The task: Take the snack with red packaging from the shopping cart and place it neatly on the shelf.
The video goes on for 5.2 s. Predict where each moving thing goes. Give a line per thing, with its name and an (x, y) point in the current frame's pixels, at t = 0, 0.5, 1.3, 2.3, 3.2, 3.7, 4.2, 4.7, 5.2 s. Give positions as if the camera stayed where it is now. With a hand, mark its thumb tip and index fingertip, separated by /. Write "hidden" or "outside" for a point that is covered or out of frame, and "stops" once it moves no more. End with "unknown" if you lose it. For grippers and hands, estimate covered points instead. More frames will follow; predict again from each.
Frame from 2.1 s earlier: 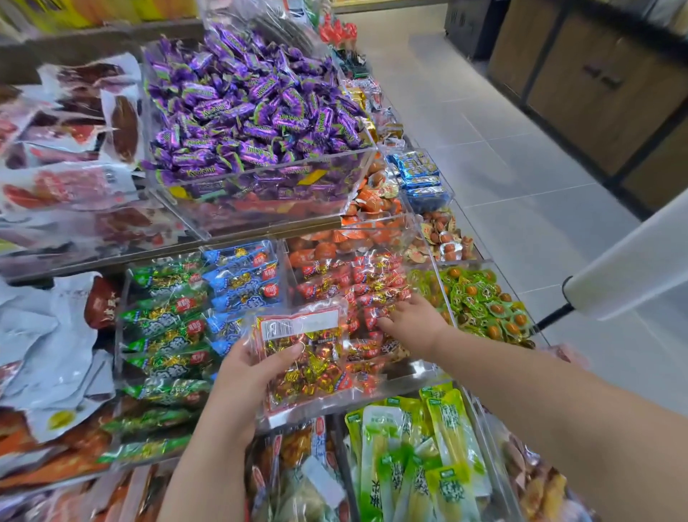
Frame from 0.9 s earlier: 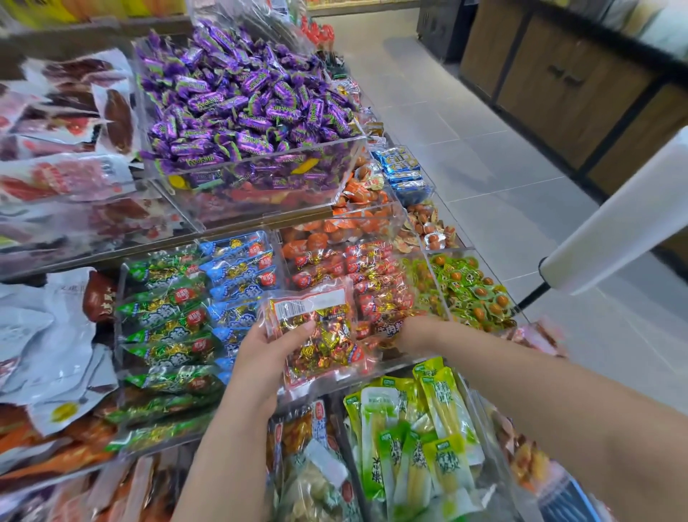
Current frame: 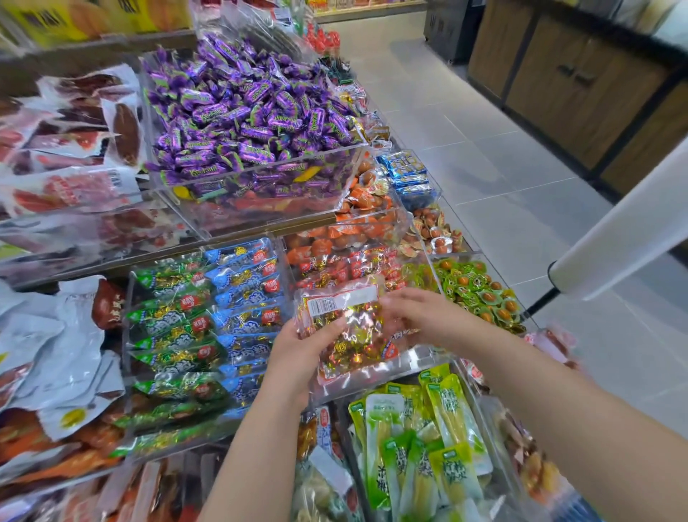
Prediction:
red beef snack packet: (346, 332) (351, 336) (405, 334) hidden hidden hidden hidden hidden hidden
red beef snack packet: hidden (329, 328) (311, 337) (340, 322) (391, 348) (392, 350) (401, 356) hidden hidden
left hand: (351, 318)/(330, 309) (300, 281)/(323, 300) (307, 314)/(303, 313) (315, 305)/(321, 302) (304, 323)/(265, 285) (304, 322)/(265, 285) (300, 322)/(279, 298) (452, 521)/(459, 516) outside
right hand: (373, 304)/(378, 303) (368, 352)/(348, 309) (417, 321)/(408, 319) (379, 344)/(360, 300) (403, 362)/(406, 349) (398, 362)/(408, 351) (422, 350)/(408, 333) outside outside

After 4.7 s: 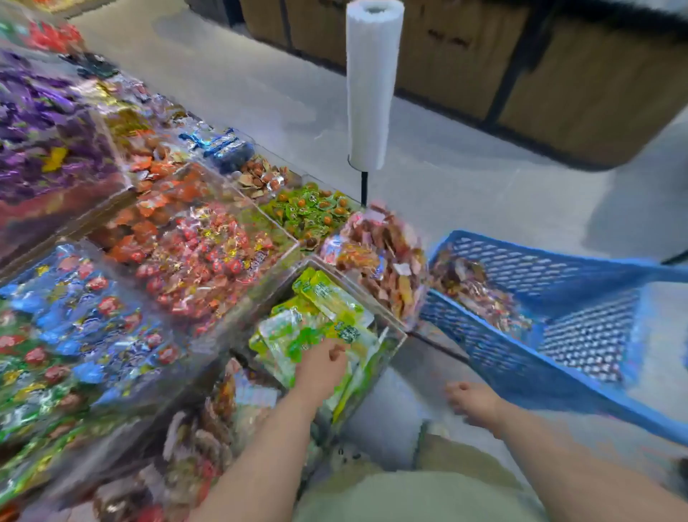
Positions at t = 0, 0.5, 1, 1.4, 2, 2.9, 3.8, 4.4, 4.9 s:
red beef snack packet: hidden hidden (467, 313) (467, 313) (467, 313) (490, 296) (474, 295) hidden hidden
red beef snack packet: hidden hidden hidden hidden hidden hidden (509, 300) (471, 301) (475, 281)
red beef snack packet: hidden hidden hidden hidden (503, 295) (503, 295) (503, 295) (492, 307) (539, 297)
left hand: (342, 356)/(348, 351) (405, 439)/(414, 445) (462, 364)/(469, 374) (487, 296)/(488, 302) (460, 282)/(457, 287) (498, 289)/(482, 292) (495, 272)/(469, 288) (475, 297)/(462, 290) (480, 279)/(464, 271)
right hand: (452, 396)/(445, 404) outside (594, 473)/(601, 473) (585, 367)/(576, 377) (508, 316)/(507, 318) (519, 286)/(508, 286) (519, 298)/(519, 301) (496, 297)/(506, 311) (542, 293)/(549, 297)

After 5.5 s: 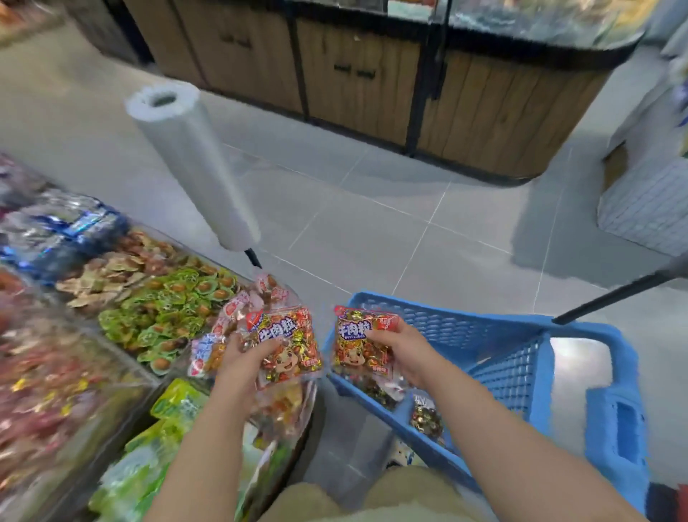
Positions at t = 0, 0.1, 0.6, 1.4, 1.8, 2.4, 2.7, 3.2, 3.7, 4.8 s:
red beef snack packet: (284, 344) (226, 369) outside outside outside outside outside outside outside outside
red beef snack packet: (363, 341) (319, 349) (18, 452) outside outside outside stops
left hand: (283, 337)/(246, 326) (228, 361)/(195, 348) outside outside outside outside outside outside outside outside
right hand: (364, 337)/(364, 321) (321, 342)/(322, 330) (62, 424)/(70, 406) outside outside outside outside outside outside outside

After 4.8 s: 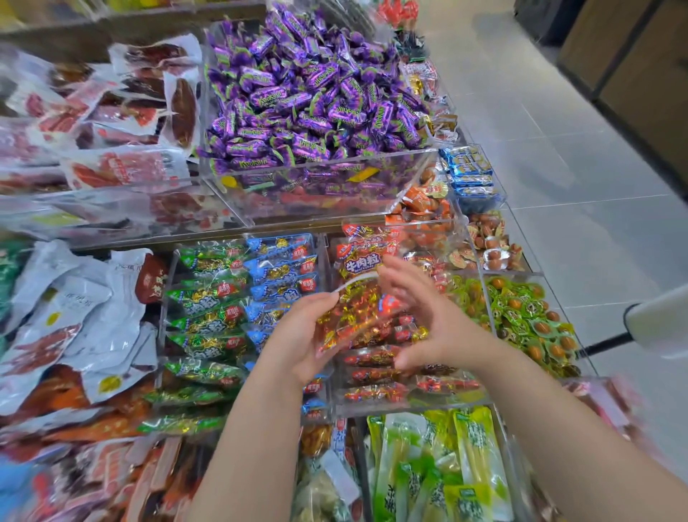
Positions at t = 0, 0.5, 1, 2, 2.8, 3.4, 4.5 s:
red beef snack packet: (355, 312) (370, 273) (368, 273) (360, 267) (372, 299) hidden hidden
left hand: (338, 298)/(335, 298) (332, 308)/(292, 274) (331, 313)/(300, 272) (331, 312)/(301, 273) (488, 482)/(493, 477) outside outside
right hand: (382, 359)/(368, 273) (379, 274)/(389, 263) (367, 295)/(411, 231) (353, 284)/(399, 236) (542, 487)/(541, 482) outside outside

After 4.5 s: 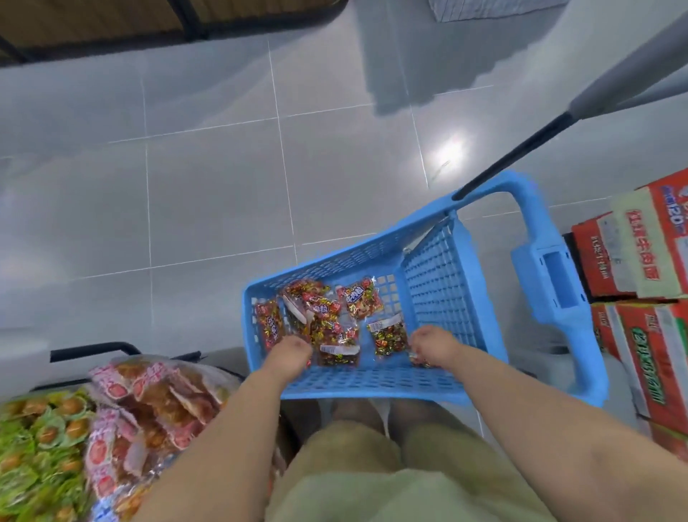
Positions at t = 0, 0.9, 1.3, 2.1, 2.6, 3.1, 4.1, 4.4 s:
red beef snack packet: hidden hidden (370, 329) (344, 329) (341, 334) (335, 339) hidden hidden
red beef snack packet: (388, 336) (388, 336) (388, 336) (380, 317) (389, 291) (333, 304) (304, 352) (288, 475)
red beef snack packet: (359, 298) (359, 298) (359, 298) (359, 298) (359, 298) (359, 298) (382, 314) (354, 368)
left hand: (303, 351)/(303, 362) (327, 339)/(327, 343) (356, 315)/(352, 320) (336, 324)/(334, 318) (334, 324)/(328, 318) (333, 304)/(321, 300) (302, 341)/(289, 335) (281, 438)/(259, 437)
right hand: (412, 342)/(410, 344) (414, 352)/(407, 345) (373, 317)/(364, 306) (374, 332)/(401, 310) (390, 292)/(400, 287) (351, 283)/(352, 287) (379, 324)/(380, 312) (351, 369)/(348, 359)

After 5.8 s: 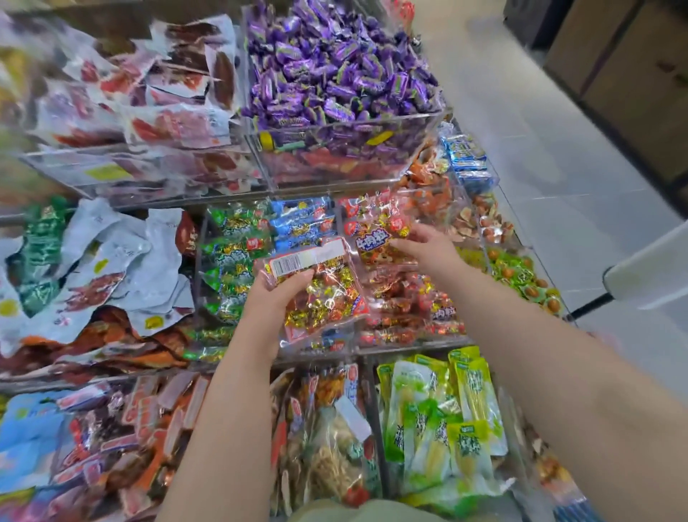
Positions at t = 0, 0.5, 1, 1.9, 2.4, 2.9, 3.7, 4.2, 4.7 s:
red beef snack packet: hidden hidden hidden hidden hidden (331, 261) (346, 260) (406, 238) (373, 261)
red beef snack packet: (315, 291) (321, 275) (327, 271) (332, 270) (373, 270) (408, 267) (384, 252) (380, 238) (375, 222)
red beef snack packet: (378, 239) (376, 237) (377, 236) (378, 236) (380, 221) (380, 221) (380, 221) hidden hidden
left hand: (314, 274)/(301, 264) (315, 261)/(306, 253) (325, 258)/(314, 250) (330, 257)/(318, 247) (379, 249)/(353, 245) (325, 240)/(315, 238) (332, 237)/(330, 233) (373, 251)/(365, 243) (367, 270)/(350, 242)
right hand: (389, 241)/(393, 232) (365, 261)/(408, 212) (362, 257)/(420, 210) (372, 265)/(410, 197) (383, 260)/(384, 246) (420, 265)/(417, 271) (386, 260)/(404, 250) (421, 249)/(427, 238) (379, 257)/(379, 231)

